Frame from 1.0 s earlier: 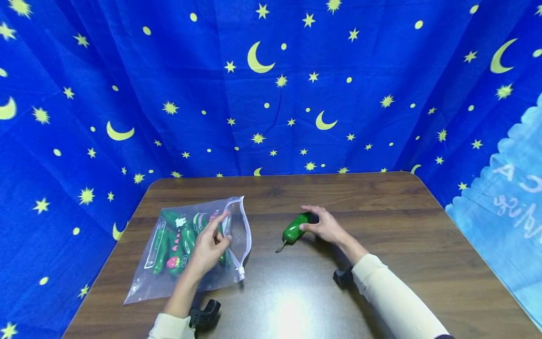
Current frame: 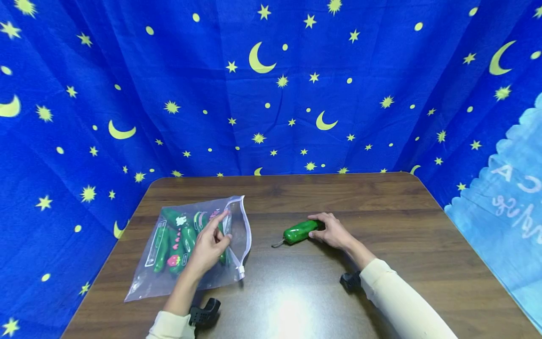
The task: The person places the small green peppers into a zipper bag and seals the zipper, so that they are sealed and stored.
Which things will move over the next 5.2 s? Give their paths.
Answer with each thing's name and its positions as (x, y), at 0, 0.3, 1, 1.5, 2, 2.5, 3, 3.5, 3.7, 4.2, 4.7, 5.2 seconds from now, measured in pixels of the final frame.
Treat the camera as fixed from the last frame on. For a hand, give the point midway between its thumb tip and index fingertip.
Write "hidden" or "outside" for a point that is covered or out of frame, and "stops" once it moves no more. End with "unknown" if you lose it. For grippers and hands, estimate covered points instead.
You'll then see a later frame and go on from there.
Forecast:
small green pepper: (301, 231) (303, 232) (296, 229) (283, 228) (264, 230) (253, 228) (246, 229) (241, 230) (240, 230) (238, 234) stops
right hand: (307, 226) (309, 229) (305, 230) (292, 231) (273, 232) (260, 231) (248, 229) (241, 230) (240, 230) (237, 231) (242, 232) (259, 236)

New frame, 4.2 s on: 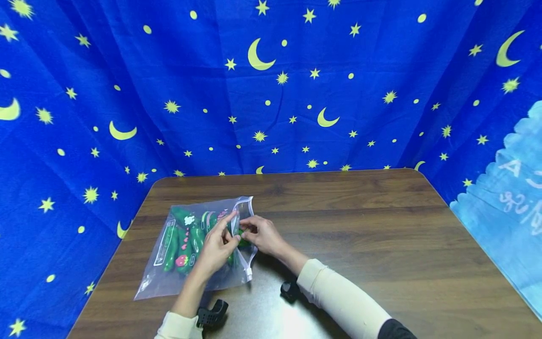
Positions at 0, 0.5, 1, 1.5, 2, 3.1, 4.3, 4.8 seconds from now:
small green pepper: (240, 234) (241, 234) (242, 234) (242, 234) (242, 234) (236, 233) (230, 228) (230, 228)
right hand: (239, 230) (244, 231) (260, 235) (264, 249) (260, 248) (243, 235) (253, 240) (252, 263)

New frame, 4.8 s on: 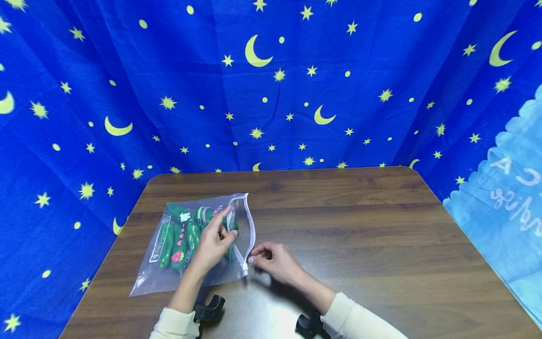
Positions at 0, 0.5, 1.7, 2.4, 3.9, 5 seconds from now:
left hand: (231, 220) (231, 220) (237, 277) (244, 280) (238, 273) (239, 275)
right hand: (248, 259) (242, 270) (242, 264) (240, 263) (237, 264) (240, 255)

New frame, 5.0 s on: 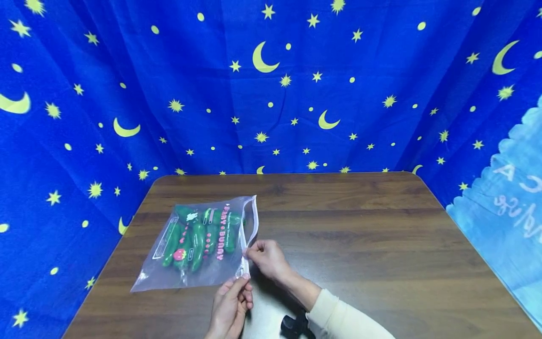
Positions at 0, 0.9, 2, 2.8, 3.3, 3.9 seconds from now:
clear zipper bag with pink print: (201, 242) (201, 244) (202, 244) (210, 245) (215, 247) hidden
left hand: (244, 276) (245, 282) (243, 288) (253, 295) (265, 300) unknown
right hand: (244, 257) (244, 232) (248, 205) (259, 196) (265, 203) unknown

